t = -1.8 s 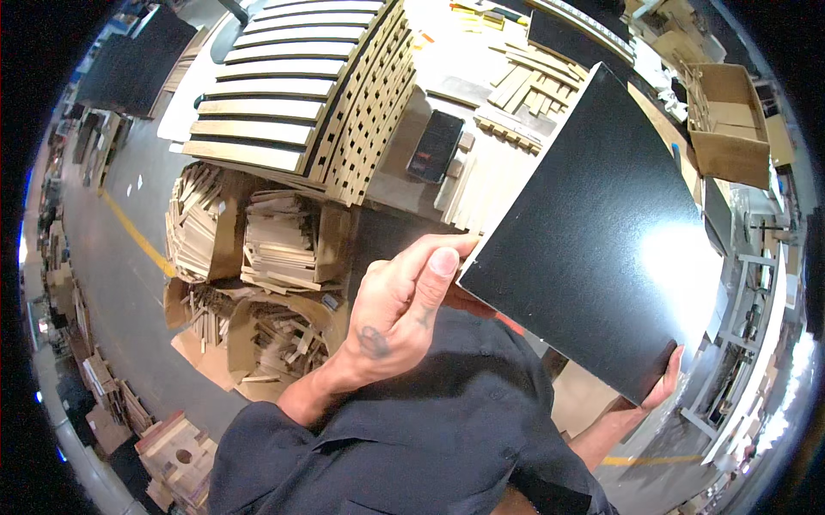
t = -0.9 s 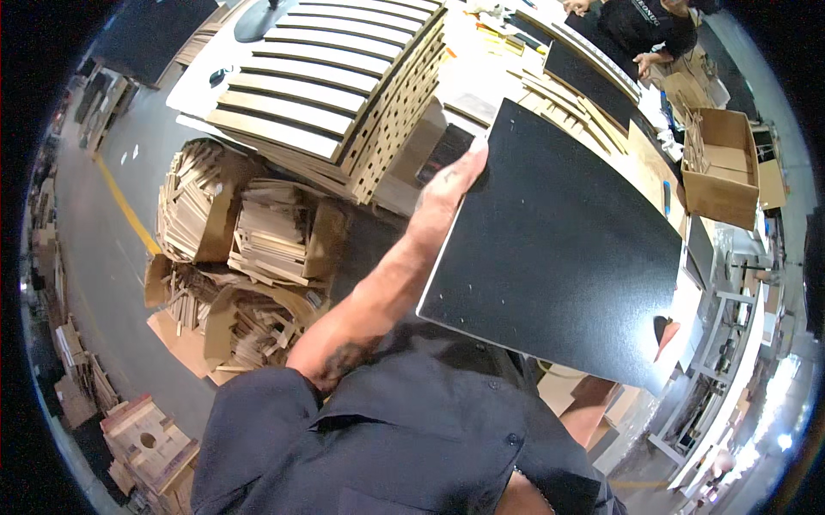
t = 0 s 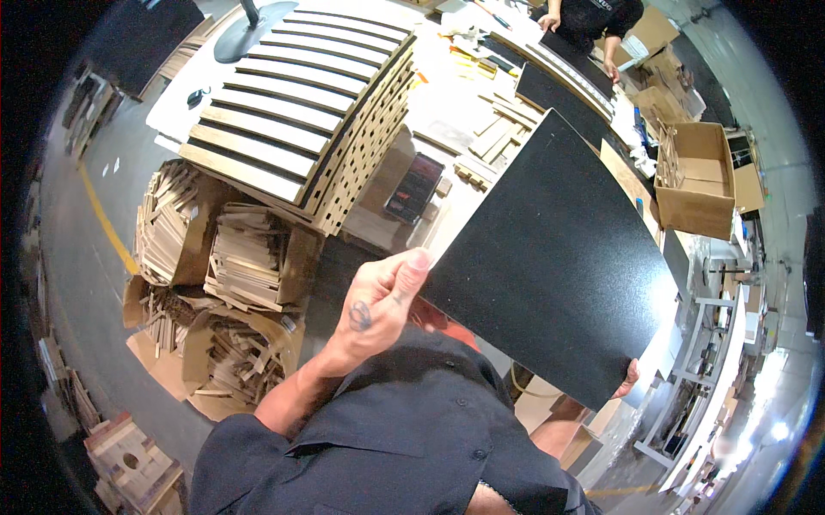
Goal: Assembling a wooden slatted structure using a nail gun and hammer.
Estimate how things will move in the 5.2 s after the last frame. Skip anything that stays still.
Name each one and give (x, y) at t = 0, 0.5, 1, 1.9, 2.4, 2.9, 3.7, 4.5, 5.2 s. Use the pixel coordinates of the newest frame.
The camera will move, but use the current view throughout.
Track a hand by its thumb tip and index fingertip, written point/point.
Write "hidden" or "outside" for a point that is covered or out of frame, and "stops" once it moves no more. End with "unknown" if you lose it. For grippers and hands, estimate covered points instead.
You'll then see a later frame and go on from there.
black rectangular panel: (563, 260) (571, 268) (573, 307) (561, 289) (578, 271) (590, 264) (506, 278) (500, 247) (500, 239)
left hand: (425, 254)/(448, 268) (442, 303)/(460, 295) (413, 346)/(418, 343) (365, 241)/(365, 252) (482, 358)/(523, 318) (526, 326)/(525, 321) (431, 257)/(422, 235) (438, 235)/(425, 222) (442, 230)/(431, 219)
right hand: (633, 368)/(630, 347) (626, 378)/(628, 359) (618, 396)/(617, 367) (623, 357)/(616, 325) (604, 324)/(601, 297) (634, 344)/(629, 317) (549, 313)/(555, 306) (544, 283)/(546, 286) (547, 280)/(552, 295)

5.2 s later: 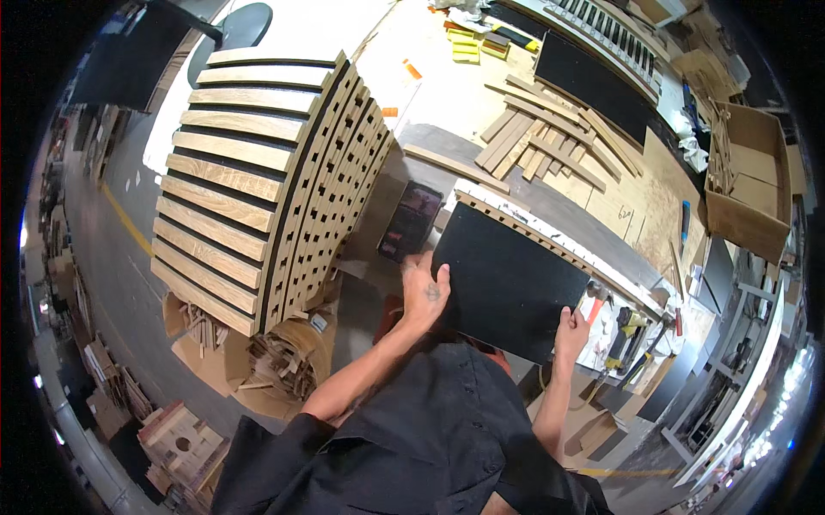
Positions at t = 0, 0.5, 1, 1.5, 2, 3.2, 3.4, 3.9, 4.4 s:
yellow pneumatic nail gun: (628, 330) (628, 330) (628, 330) (628, 330) (628, 330) (628, 330) (628, 330) (628, 330) (660, 369)
left hand: (444, 269)/(432, 254) (447, 271)/(435, 254) (422, 304)/(412, 289) (449, 279)/(433, 261) (467, 213)/(453, 210) (416, 284)/(382, 269) (445, 288)/(428, 265) (558, 279)/(546, 282) (580, 343)/(574, 333)
right hand: (567, 310)/(570, 328) (567, 306)/(571, 326) (553, 299)/(580, 295) (567, 273)/(581, 278) (563, 271)/(573, 273) (520, 347)/(528, 346) (524, 345)/(531, 345) (609, 333)/(629, 333) (661, 367)/(656, 367)

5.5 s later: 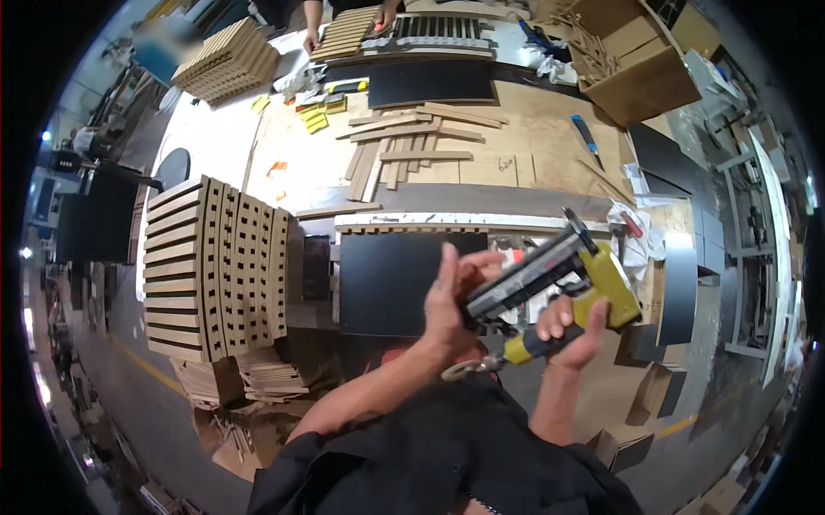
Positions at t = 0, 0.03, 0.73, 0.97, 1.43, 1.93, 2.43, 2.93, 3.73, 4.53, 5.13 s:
yellow pneumatic nail gun: (580, 286) (583, 289) (521, 302) (506, 264) (501, 260) (497, 258) (505, 267) (485, 257) (488, 259) (469, 256) (457, 252)
left hand: (438, 249)/(494, 259) (447, 250)/(501, 267) (446, 230)/(431, 210) (445, 235)/(430, 218) (443, 238)/(427, 220) (443, 239)/(428, 222) (396, 248)/(380, 230) (355, 255)/(333, 256) stops
right hand: (610, 304)/(562, 299) (617, 310)/(568, 307) (506, 315)/(526, 281) (493, 276)/(509, 250) (488, 270)/(501, 250) (485, 268)/(498, 250) (496, 278)/(509, 251) (471, 269)/(486, 246) (472, 273)/(488, 251) (455, 269)/(470, 244) (443, 267)/(458, 243)

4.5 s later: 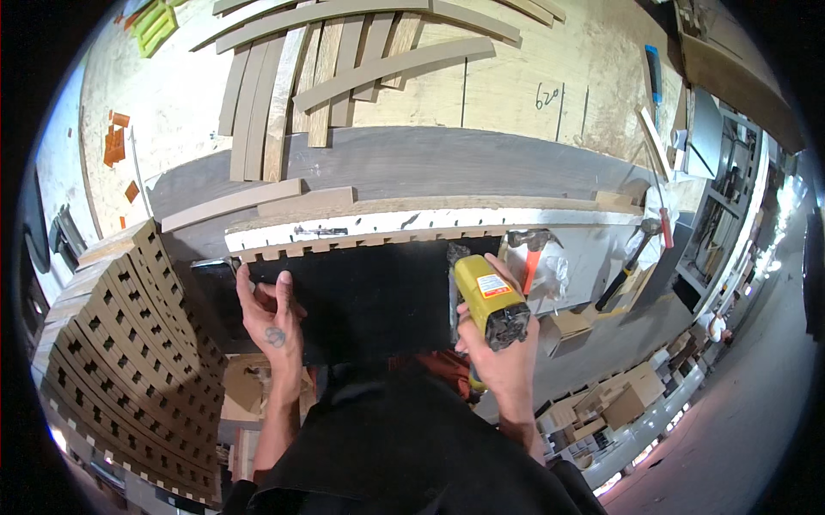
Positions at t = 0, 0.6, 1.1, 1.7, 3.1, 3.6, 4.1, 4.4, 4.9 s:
yellow pneumatic nail gun: (486, 299) (471, 300) (457, 307) (450, 306) (399, 307) (388, 304) (365, 307) (352, 311) (350, 303)
left hand: (284, 273)/(246, 264) (288, 274)/(251, 263) (290, 276)/(254, 263) (287, 277)/(254, 266) (294, 273)/(262, 261) (295, 275)/(261, 260) (301, 274)/(265, 258) (295, 277)/(266, 261) (289, 276)/(267, 258)
right hand: (463, 321)/(485, 265) (446, 324)/(468, 264) (444, 331)/(454, 263) (424, 334)/(445, 264) (383, 339)/(394, 264) (383, 335)/(380, 259) (359, 338)/(354, 257) (353, 340)/(337, 259) (341, 341)/(339, 261)

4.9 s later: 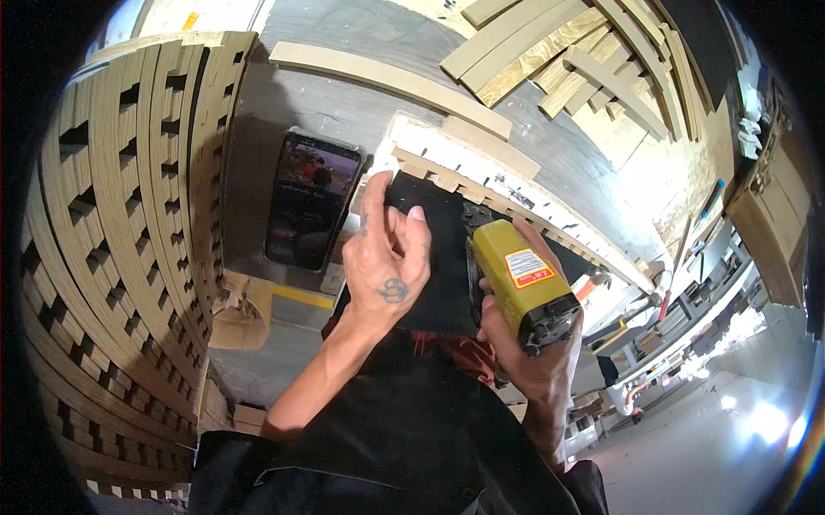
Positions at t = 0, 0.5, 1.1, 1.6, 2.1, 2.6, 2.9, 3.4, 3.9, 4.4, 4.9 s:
yellow pneumatic nail gun: (520, 281) (510, 279) (485, 265) (476, 250) (529, 346) (444, 367) (381, 350) (380, 353) (395, 362) (397, 352) (417, 363)
left hand: (414, 212)/(388, 176) (413, 211)/(392, 177) (415, 215)/(391, 174) (415, 217)/(393, 173) (340, 297)/(318, 276) (373, 292)/(347, 268) (375, 300)/(349, 281) (370, 307)/(345, 286) (379, 315)/(384, 287) (377, 320)/(386, 292) (407, 318)/(409, 288)
right hand: (485, 315)/(519, 232) (472, 318)/(508, 224) (453, 308)/(489, 207) (445, 295)/(468, 197) (509, 366)/(535, 300) (440, 386)/(427, 337) (384, 371)/(364, 319) (384, 370)/(362, 320) (396, 377)/(377, 327) (404, 370)/(383, 323) (422, 373)/(395, 332)

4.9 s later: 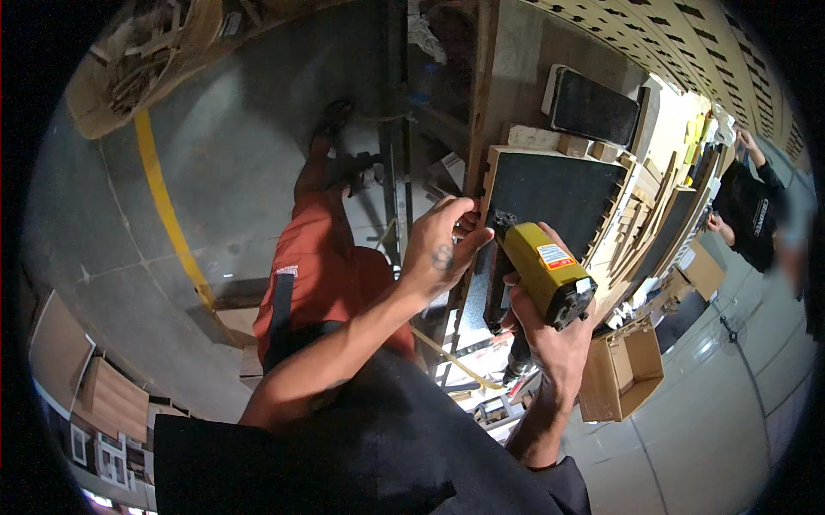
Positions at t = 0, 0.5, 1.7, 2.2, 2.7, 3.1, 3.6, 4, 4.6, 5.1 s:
yellow pneumatic nail gun: (544, 273) (544, 297) (527, 305) (525, 308) (517, 318) (515, 318) (509, 335) (506, 329) (500, 340) (500, 353)
left hand: (498, 232)/(480, 213) (493, 250)/(475, 229) (482, 266)/(474, 246) (480, 268)/(469, 248) (478, 272)/(468, 251) (479, 273)/(469, 250) (470, 287)/(462, 268) (468, 287)/(464, 272) (467, 297)/(461, 284) (465, 310)/(457, 297)
right hand: (517, 292)/(542, 230) (519, 313)/(547, 259) (500, 321)/(523, 273) (501, 323)/(524, 275) (495, 332)/(516, 287) (492, 333)/(513, 288) (486, 350)/(509, 305) (484, 344)/(508, 300) (481, 354)/(503, 312) (481, 363)/(503, 325)

